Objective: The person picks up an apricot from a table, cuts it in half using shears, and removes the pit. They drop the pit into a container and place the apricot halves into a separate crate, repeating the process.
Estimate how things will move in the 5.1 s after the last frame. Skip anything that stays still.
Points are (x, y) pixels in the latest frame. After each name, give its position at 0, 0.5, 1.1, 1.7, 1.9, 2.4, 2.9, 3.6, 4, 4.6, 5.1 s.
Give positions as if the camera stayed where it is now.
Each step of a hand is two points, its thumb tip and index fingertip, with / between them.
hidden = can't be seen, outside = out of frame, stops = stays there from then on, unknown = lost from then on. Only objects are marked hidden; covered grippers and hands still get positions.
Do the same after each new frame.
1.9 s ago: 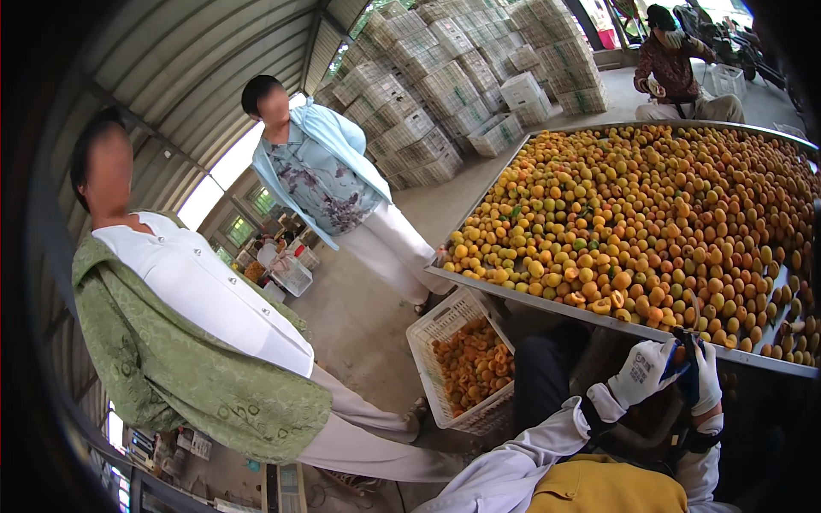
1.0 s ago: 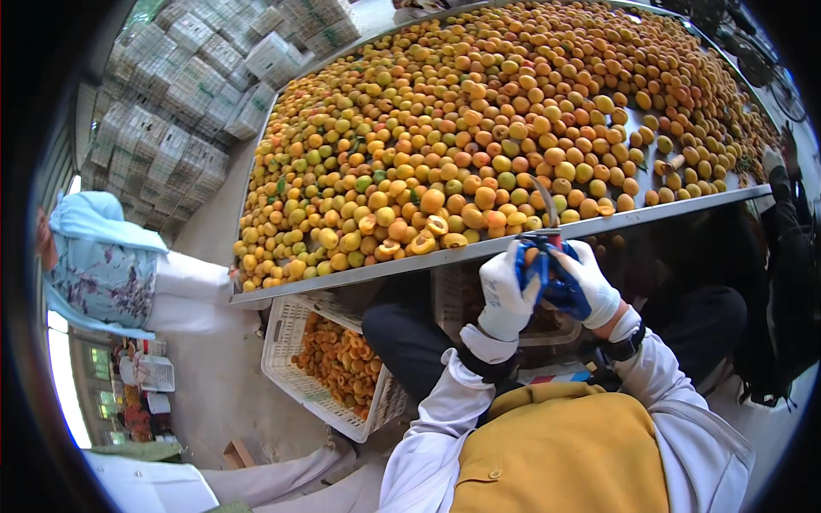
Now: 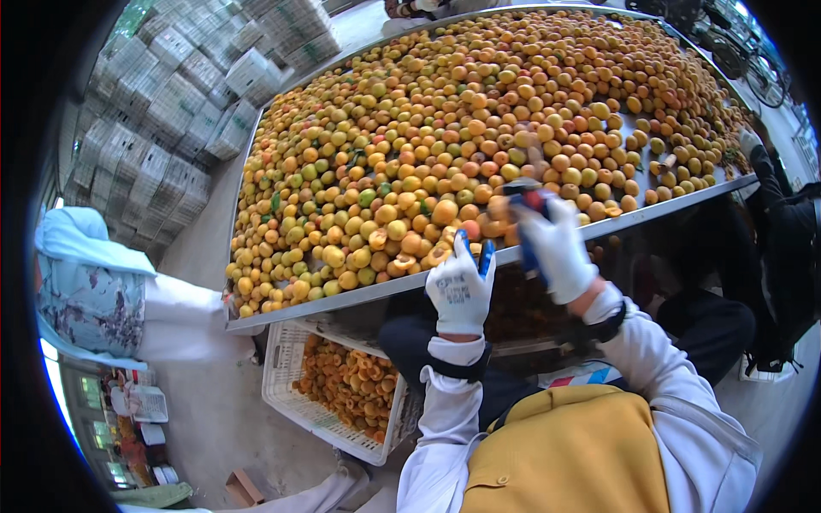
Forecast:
curved-blade cutter with red and black handle: (534, 187) (539, 229) (622, 239) (616, 255) (601, 261) (590, 265) (589, 259) (581, 264) (576, 268) (573, 271) (568, 274)
orange apricot: (500, 209) (515, 227) hidden hidden hidden hidden hidden hidden hidden hidden hidden
pale orange apricot: hidden hidden hidden (584, 198) (574, 211) (574, 220) (583, 236) (576, 244) (569, 238) (561, 237) (557, 240)
left hand: (490, 250)/(462, 237) (504, 237)/(491, 218) (555, 176)/(538, 155) (580, 208)/(575, 175) (573, 226)/(563, 188) (579, 233)/(568, 204) (584, 245)/(579, 224) (578, 239)/(578, 241) (572, 242)/(564, 223) (555, 243)/(555, 217) (560, 240)/(557, 224)
right hand: (509, 211)/(509, 208) (536, 251)/(535, 236) (622, 259)/(624, 250) (618, 276)/(617, 258) (604, 284)/(601, 268) (592, 288)/(588, 277) (590, 275)/(585, 270) (583, 274)/(574, 291) (575, 283)/(570, 281) (572, 287)/(571, 288) (570, 292)/(567, 290)

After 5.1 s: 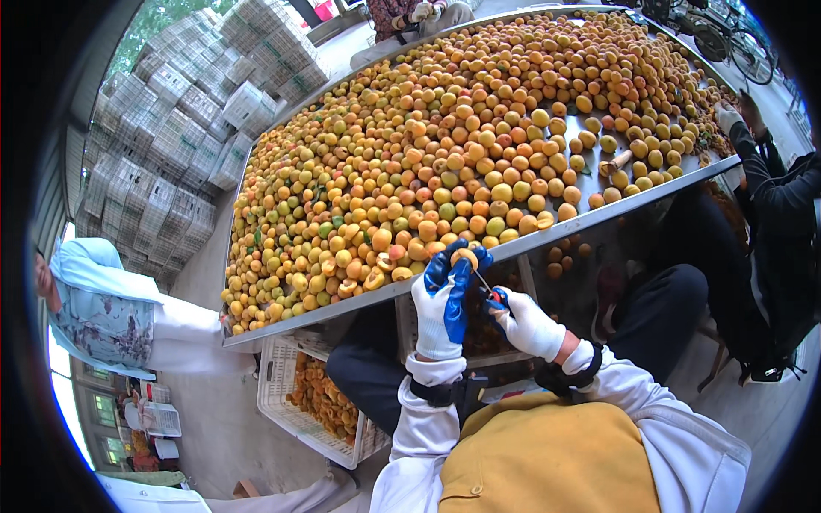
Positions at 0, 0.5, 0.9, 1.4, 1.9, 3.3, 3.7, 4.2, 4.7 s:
curved-blade cutter with red and black handle: (490, 291) (493, 292) (494, 290) (490, 297) (502, 245) (456, 275) (532, 244) (574, 223) (535, 247)
pale orange apricot: (463, 260) (463, 261) (472, 273) (478, 276) (452, 257) hidden hidden hidden hidden
yellow-orange apricot: hidden hidden hidden hidden hidden hidden hidden (452, 162) (489, 211)
left hand: (462, 261)/(466, 244) (461, 264)/(470, 252) (475, 275)/(475, 258) (478, 275)/(488, 266) (442, 260)/(453, 253) (286, 335)/(283, 330) (426, 201)/(410, 182) (456, 171)/(449, 152) (472, 218)/(478, 194)
right hand: (491, 309)/(490, 307) (489, 307)/(486, 312) (492, 306)/(488, 313) (495, 303)/(491, 323) (486, 266)/(486, 256) (452, 295)/(460, 281) (529, 267)/(532, 249) (574, 226)/(558, 226) (534, 262)/(528, 265)

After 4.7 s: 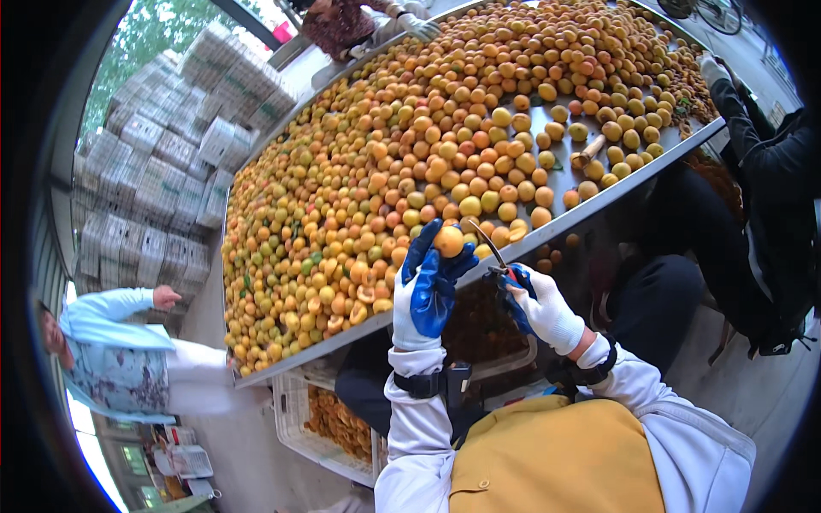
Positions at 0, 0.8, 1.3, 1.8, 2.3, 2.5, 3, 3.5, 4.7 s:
curved-blade cutter with red and black handle: (503, 268) (485, 298) (499, 284) (487, 290) (497, 271) (490, 279) (487, 280) (490, 278) (464, 307)
yellow-orange apricot: (448, 241) (442, 274) (471, 274) (468, 280) (491, 306) (487, 311) (484, 307) (468, 307) (447, 321)
left hand: (429, 253)/(435, 223) (432, 280)/(439, 259) (474, 278)/(481, 265) (463, 280)/(476, 268) (501, 320)/(473, 294) (499, 325)/(474, 301) (485, 308)/(473, 293) (473, 307)/(468, 296) (388, 318)/(421, 300)
right hand: (503, 285)/(498, 287) (491, 318)/(490, 310) (497, 301)/(487, 289) (489, 306)/(484, 307) (506, 320)/(494, 290) (503, 329)/(485, 297) (481, 301)/(472, 305) (485, 294)/(477, 306) (457, 330)/(453, 300)

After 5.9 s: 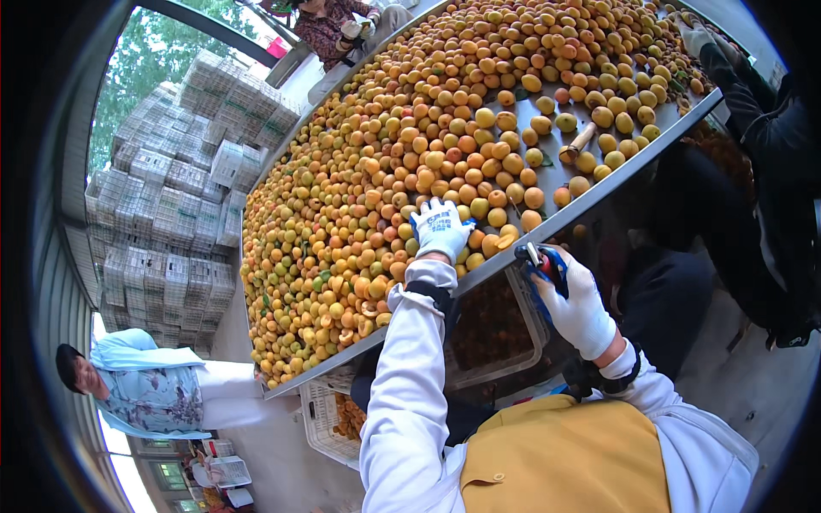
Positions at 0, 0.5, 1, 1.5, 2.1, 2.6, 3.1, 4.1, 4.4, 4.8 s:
curved-blade cutter with red and black handle: (536, 259) (493, 295) (478, 311) (477, 317) (473, 325) (470, 328) (470, 333) (473, 297) (470, 303) (466, 297)
large yellow apricot: hidden (440, 253) (418, 292) (417, 295) (428, 316) (437, 323) (437, 324) (474, 335) (468, 342) (444, 333)
left hand: (473, 222)/(449, 205) (439, 274)/(427, 228) (408, 309)/(395, 269) (410, 318)/(401, 269) (426, 336)/(405, 279) (438, 337)/(424, 296) (452, 340)/(433, 309) (488, 343)/(454, 314) (483, 348)/(458, 328) (408, 324)/(431, 318)
right hand: (533, 274)/(536, 253) (496, 316)/(495, 295) (480, 331)/(474, 322) (479, 338)/(475, 329) (476, 347)/(471, 337) (471, 344)/(467, 333) (466, 351)/(463, 340) (471, 319)/(464, 313) (465, 324)/(460, 326) (457, 315)/(462, 330)

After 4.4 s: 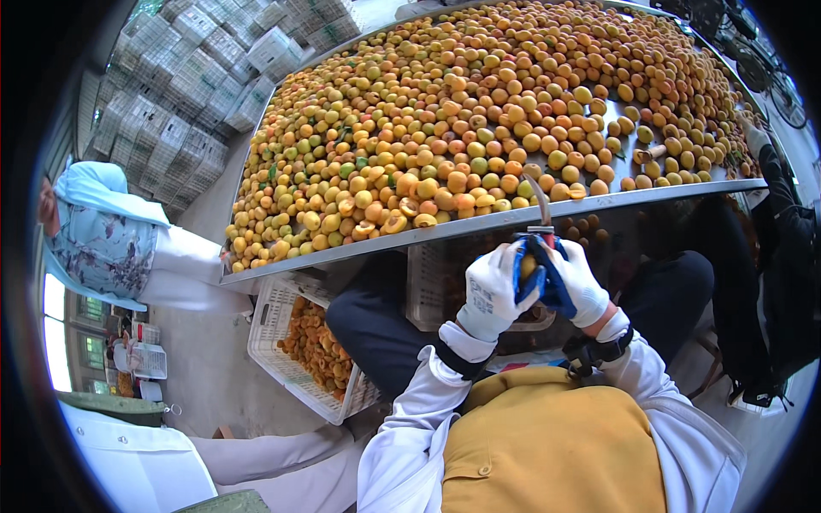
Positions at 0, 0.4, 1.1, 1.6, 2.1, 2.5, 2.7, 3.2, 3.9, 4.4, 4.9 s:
curved-blade cutter with red and black handle: (545, 226) (539, 221) (478, 168) (436, 208) (582, 224) (584, 234) (592, 224) (500, 247) (500, 244) (506, 243) (511, 235)
large yellow apricot: (527, 265) (501, 250) (449, 201) (416, 205) hidden hidden hidden hidden hidden hidden hidden
small reddish-orange apricot: hidden hidden hidden hidden hidden hidden (524, 146) (431, 194) (479, 219) (492, 212) (498, 210)
left hand: (539, 277)/(525, 246) (466, 227)/(492, 231) (380, 218)/(368, 213) (417, 213)/(405, 197) (518, 163)/(508, 147) (527, 162)/(510, 142) (532, 155)/(530, 133) (438, 210)/(425, 167) (479, 232)/(480, 196) (497, 207)/(504, 210) (489, 209)/(500, 197)
right hand: (536, 243)/(522, 247) (526, 234)/(518, 254) (462, 186)/(454, 194) (420, 229)/(430, 221) (576, 240)/(583, 225) (584, 247)/(586, 230) (588, 244)/(588, 227) (501, 271)/(497, 251) (495, 276)/(495, 251) (496, 260)/(490, 262) (502, 250)/(500, 260)

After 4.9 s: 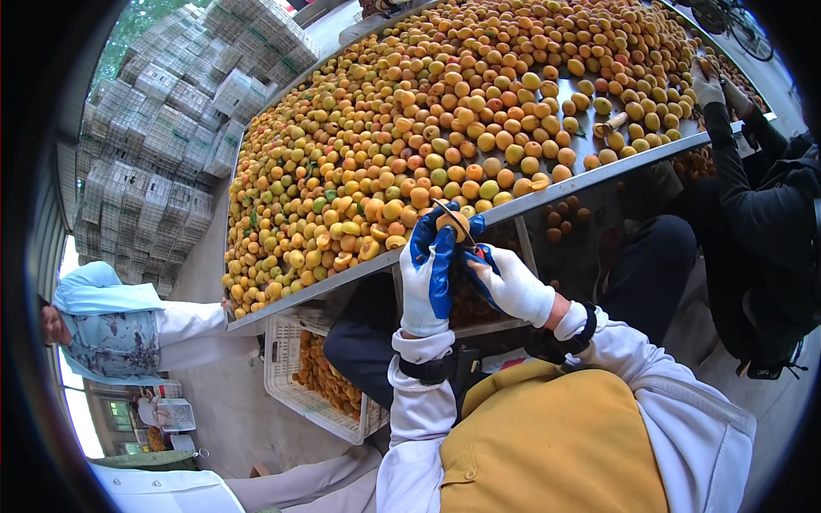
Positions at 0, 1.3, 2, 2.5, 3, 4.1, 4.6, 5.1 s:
curved-blade cutter with red and black handle: (473, 245) (494, 242) (512, 213) (514, 224) (550, 203) (543, 198) (567, 205) (565, 209)
small reddish-orange apricot: (452, 226) hidden (504, 246) (490, 250) (521, 226) hidden hidden hidden
left hand: (441, 228)/(453, 212) (472, 226)/(473, 222) (511, 258)/(489, 235) (469, 241)/(479, 235) (416, 219)/(434, 215) (301, 294)/(286, 285) (488, 177)/(472, 162) (493, 173)/(489, 149)
right hand: (467, 261)/(468, 270) (491, 241)/(491, 261) (498, 263)/(495, 230) (506, 246)/(493, 233) (533, 215)/(513, 209) (531, 216)/(539, 199) (568, 221)/(570, 206) (566, 225)/(567, 207)

